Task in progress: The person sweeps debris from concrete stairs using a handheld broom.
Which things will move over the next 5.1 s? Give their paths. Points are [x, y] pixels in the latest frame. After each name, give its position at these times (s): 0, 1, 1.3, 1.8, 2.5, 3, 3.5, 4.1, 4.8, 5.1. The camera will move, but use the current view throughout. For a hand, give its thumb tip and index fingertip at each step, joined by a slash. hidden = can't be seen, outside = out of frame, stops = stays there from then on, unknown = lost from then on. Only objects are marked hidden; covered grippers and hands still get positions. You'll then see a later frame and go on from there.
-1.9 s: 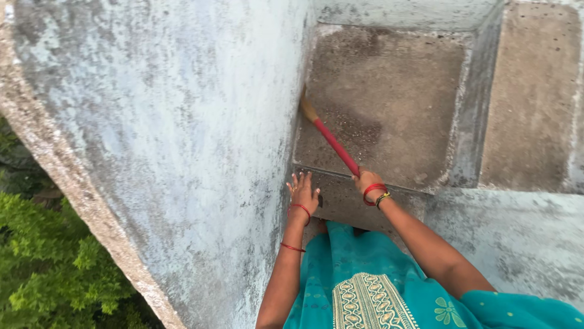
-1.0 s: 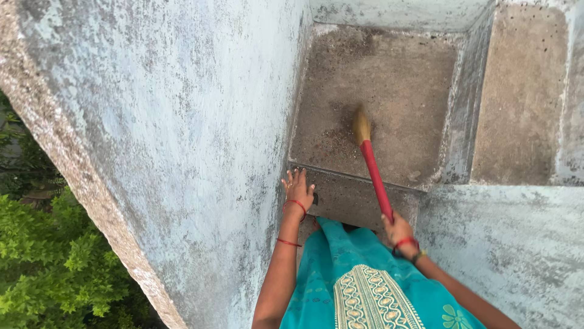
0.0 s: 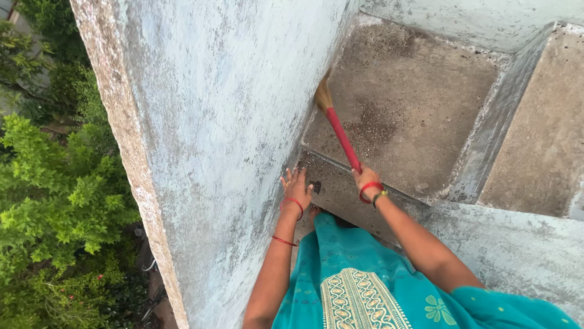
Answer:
red-handled grass hand broom: [339, 130] [334, 96] [340, 91] [348, 68] [361, 65] [360, 90] [363, 79] [361, 66] [339, 87] [355, 112]
left hand: [311, 186]/[303, 168] [318, 141]/[316, 122] [319, 136]/[316, 117] [321, 137]/[318, 119] [319, 142]/[317, 125] [316, 146]/[318, 127] [314, 141]/[313, 124] [311, 140]/[312, 125] [311, 139]/[312, 122] [313, 138]/[316, 121]
right hand: [353, 167]/[359, 162] [332, 137]/[341, 133] [333, 130]/[338, 130] [347, 104]/[348, 103] [344, 101]/[345, 103] [338, 119]/[335, 124] [340, 111]/[342, 111] [347, 104]/[355, 103] [329, 132]/[340, 129] [328, 147]/[341, 145]

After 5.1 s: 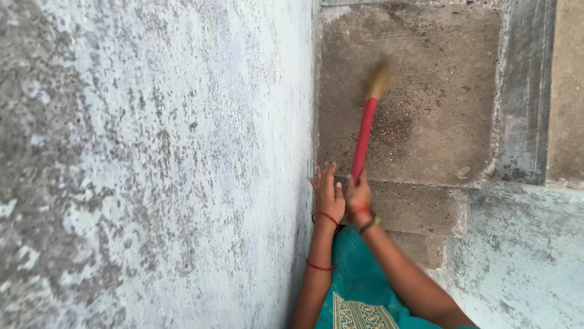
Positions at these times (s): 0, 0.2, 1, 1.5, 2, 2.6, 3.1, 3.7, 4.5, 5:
red-handled grass hand broom: [366, 124] [335, 111] [372, 80] [414, 52] [382, 63] [362, 74] [355, 93] [359, 137] [418, 144] [373, 65]
right hand: [350, 176]/[362, 166] [339, 171]/[349, 158] [358, 134]/[368, 127] [417, 88]/[413, 90] [392, 107]/[398, 100] [371, 120]/[371, 119] [359, 142]/[366, 137] [364, 194]/[366, 191] [398, 191]/[396, 195] [379, 122]/[386, 119]

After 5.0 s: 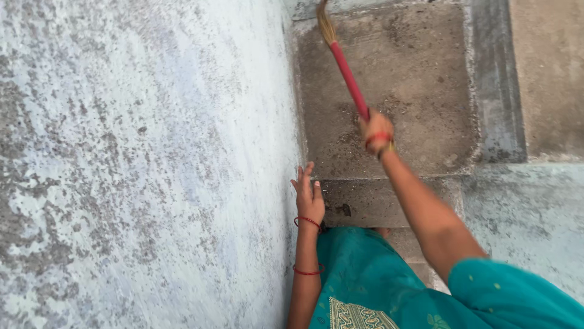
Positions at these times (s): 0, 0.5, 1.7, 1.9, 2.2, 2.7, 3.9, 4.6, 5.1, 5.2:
red-handled grass hand broom: [345, 68] [353, 43] [336, 8] [346, 31] [378, 28] [362, 46] [366, 121] [372, 148] [394, 154] [389, 141]
left hand: [317, 181]/[313, 163] [318, 180]/[314, 162] [316, 174]/[312, 156] [313, 173]/[309, 156] [312, 172]/[307, 155] [312, 174]/[308, 157] [313, 176]/[311, 157] [327, 199]/[323, 181] [319, 207]/[316, 189] [321, 205]/[318, 186]
right hand: [359, 119]/[366, 116] [386, 73]/[382, 62] [378, 23]/[378, 17] [389, 27]/[400, 28] [408, 58]/[416, 51] [404, 84]/[405, 74] [420, 130]/[412, 125] [438, 173]/[419, 159] [464, 197]/[459, 176] [444, 181]/[439, 164]

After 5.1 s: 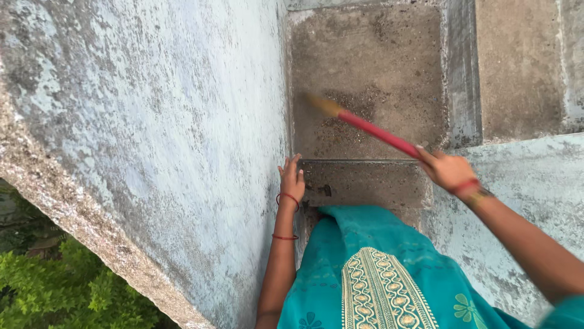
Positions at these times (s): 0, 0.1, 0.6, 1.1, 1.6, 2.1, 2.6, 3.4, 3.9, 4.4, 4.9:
red-handled grass hand broom: [367, 127] [365, 118] [367, 165] [346, 149] [322, 139] [337, 127] [338, 109] [347, 74] [356, 61] [335, 68] [379, 83]
left hand: [300, 171]/[299, 156] [302, 169]/[301, 152] [295, 170]/[294, 154] [305, 173]/[305, 156] [307, 173]/[307, 156] [306, 172]/[306, 155] [312, 171]/[311, 155] [325, 153]/[325, 138] stops
right hand: [423, 165]/[419, 147] [409, 153]/[406, 138] [439, 201]/[423, 184] [367, 192]/[371, 185] [342, 176]/[347, 168] [345, 183]/[348, 182] [342, 159]/[345, 156] [364, 113]/[369, 109] [372, 99]/[375, 93] [360, 104]/[363, 100] [362, 138]/[368, 140]

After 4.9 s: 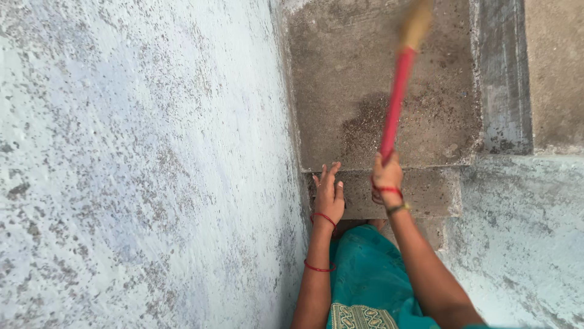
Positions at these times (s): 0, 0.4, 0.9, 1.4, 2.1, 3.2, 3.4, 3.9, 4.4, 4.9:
red-handled grass hand broom: [401, 80] [388, 77] [328, 78] [358, 66] [429, 45] [441, 30] [454, 38] [459, 34] [440, 61] [458, 51]
left hand: [340, 182]/[339, 163] [331, 185]/[329, 166] [331, 185]/[331, 169] [336, 187]/[336, 170] [334, 188]/[334, 173] stops
right hand: [382, 154]/[390, 153] [386, 136]/[390, 128] [361, 120]/[362, 121] [381, 120]/[388, 110] [432, 91]/[431, 88] [433, 65]/[430, 66] [436, 66]/[430, 70] [448, 71]/[443, 76] [462, 124]/[462, 101] [475, 109]/[477, 89]

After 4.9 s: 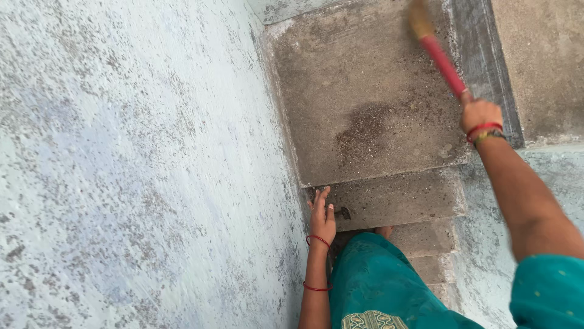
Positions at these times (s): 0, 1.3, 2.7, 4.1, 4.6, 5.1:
red-handled grass hand broom: [438, 57] [437, 44] [365, 128] [384, 144] [444, 269] [464, 158]
left hand: [331, 203]/[329, 187] [332, 204]/[330, 187] [311, 214]/[305, 199] [332, 197]/[329, 180] [329, 193]/[324, 180] [341, 191]/[338, 174]
right hand: [464, 110]/[463, 91] [459, 98]/[467, 93] [444, 121]/[424, 116] [423, 195]/[426, 177] outside/[518, 294] [482, 227]/[484, 226]

